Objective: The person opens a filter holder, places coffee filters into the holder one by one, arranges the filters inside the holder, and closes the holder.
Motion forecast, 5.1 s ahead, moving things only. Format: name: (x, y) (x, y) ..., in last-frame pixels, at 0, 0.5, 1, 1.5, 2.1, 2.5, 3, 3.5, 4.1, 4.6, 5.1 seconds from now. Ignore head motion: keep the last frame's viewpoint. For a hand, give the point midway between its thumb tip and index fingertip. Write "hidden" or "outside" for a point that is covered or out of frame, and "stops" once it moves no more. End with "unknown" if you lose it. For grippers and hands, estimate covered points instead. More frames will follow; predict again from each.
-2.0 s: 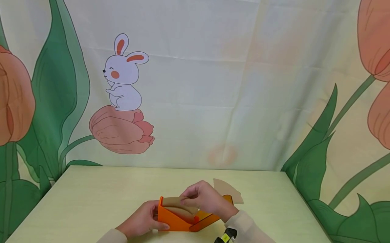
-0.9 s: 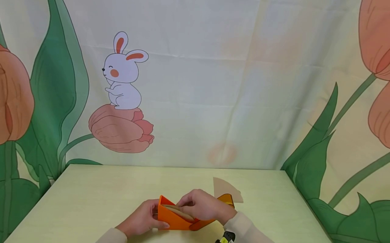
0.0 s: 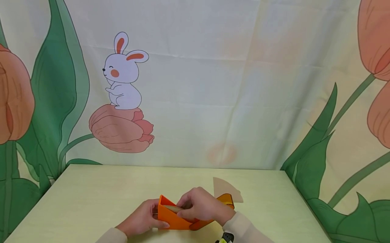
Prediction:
brown paper coffee filter: (227, 190) (227, 190) (227, 190) (227, 190) (224, 188) (224, 188) (224, 188) (225, 187) (226, 186) (227, 184) (225, 178)
right hand: (174, 203) (181, 189) (200, 172) (216, 175) (215, 179) (217, 179) (218, 182) (218, 179) (218, 179) (219, 174) (217, 169)

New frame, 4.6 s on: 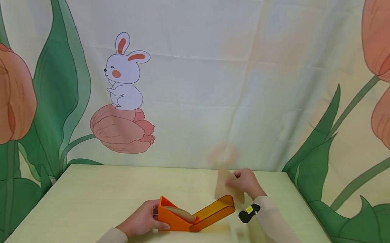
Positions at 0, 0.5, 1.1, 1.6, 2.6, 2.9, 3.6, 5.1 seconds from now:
brown paper coffee filter: (229, 186) (226, 179) (212, 179) (201, 182) (186, 197) (184, 199) (178, 203) (179, 213)
right hand: (220, 175) (218, 170) (205, 171) (197, 173) (183, 185) (181, 187) (177, 193) (177, 201)

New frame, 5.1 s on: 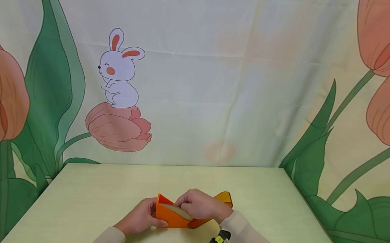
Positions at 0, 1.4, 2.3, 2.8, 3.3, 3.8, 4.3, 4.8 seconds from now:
right hand: (175, 199) (203, 187) (214, 194) (205, 188) (188, 185) (172, 186) (166, 190) (171, 199)

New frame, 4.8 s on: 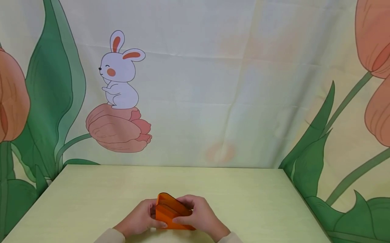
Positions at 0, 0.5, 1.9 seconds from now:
orange filter holder with hinged lid: (172, 213) (175, 212) (178, 207)
right hand: (171, 200) (182, 206) (187, 201)

